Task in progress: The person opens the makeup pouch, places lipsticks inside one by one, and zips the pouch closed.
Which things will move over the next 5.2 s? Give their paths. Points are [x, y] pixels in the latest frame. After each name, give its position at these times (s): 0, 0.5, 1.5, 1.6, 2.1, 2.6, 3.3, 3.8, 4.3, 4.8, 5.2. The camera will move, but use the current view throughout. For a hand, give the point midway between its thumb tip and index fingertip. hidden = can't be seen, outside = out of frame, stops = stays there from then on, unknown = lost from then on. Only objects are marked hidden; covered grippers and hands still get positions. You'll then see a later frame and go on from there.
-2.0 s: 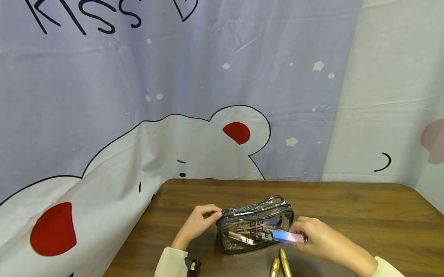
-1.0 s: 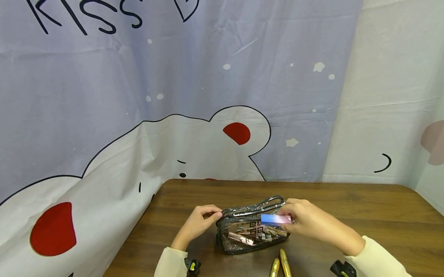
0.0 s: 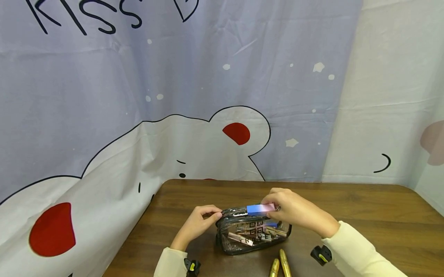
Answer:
blue and pink lipstick: [262, 209] [255, 209] [251, 212] [251, 214] [250, 215] [250, 215] [248, 226] stops
right hand: [264, 209] [256, 209] [254, 214] [255, 214] [254, 215] [254, 216] [252, 214] stops

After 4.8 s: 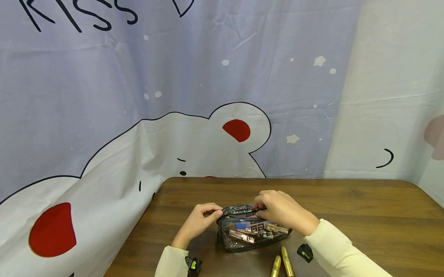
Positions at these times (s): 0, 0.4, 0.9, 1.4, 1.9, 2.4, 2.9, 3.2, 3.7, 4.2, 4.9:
right hand: [254, 210] [254, 209] [258, 211] [266, 216] [279, 235] [283, 251] [284, 260] [284, 262] [289, 264] stops

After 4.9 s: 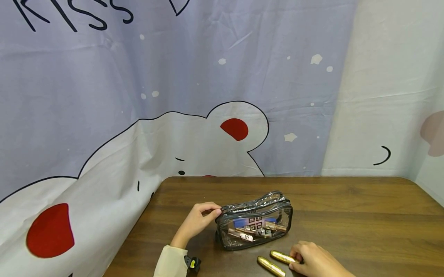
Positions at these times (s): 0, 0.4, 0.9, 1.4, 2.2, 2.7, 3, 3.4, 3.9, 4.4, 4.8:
gold cosmetic tube: [284, 258] [284, 258] [284, 258] [285, 257] [283, 252] [283, 248] [281, 245] [278, 239] [274, 231] [271, 223] [270, 214]
right hand: [290, 263] [290, 263] [290, 263] [291, 261] [288, 255] [285, 249] [284, 247] [282, 240] [278, 230] [274, 223] [272, 214]

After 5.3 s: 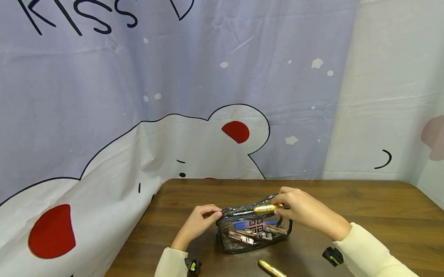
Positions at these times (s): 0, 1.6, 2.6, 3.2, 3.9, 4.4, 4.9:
gold cosmetic tube: [268, 209] [266, 209] [267, 213] [262, 227] stops

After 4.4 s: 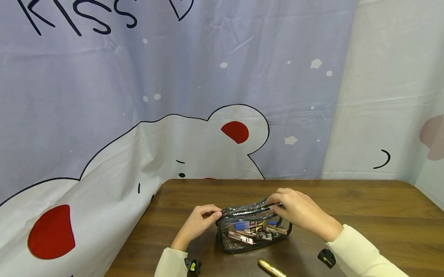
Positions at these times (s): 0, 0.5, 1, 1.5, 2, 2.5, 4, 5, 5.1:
right hand: [267, 205] [269, 207] [273, 215] [278, 227] [279, 244] [278, 255] [276, 271] [282, 265] [282, 264]

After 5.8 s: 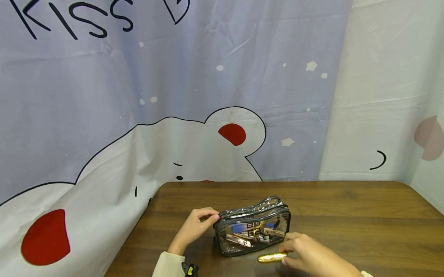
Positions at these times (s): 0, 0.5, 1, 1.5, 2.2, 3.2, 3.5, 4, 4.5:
gold cosmetic tube: [273, 257] [272, 247] [269, 238] [268, 225] [269, 210] [267, 207] [267, 209] [267, 212] [267, 213]
right hand: [278, 255] [277, 244] [275, 235] [274, 223] [274, 208] [271, 204] [271, 205] [270, 209] [271, 210]

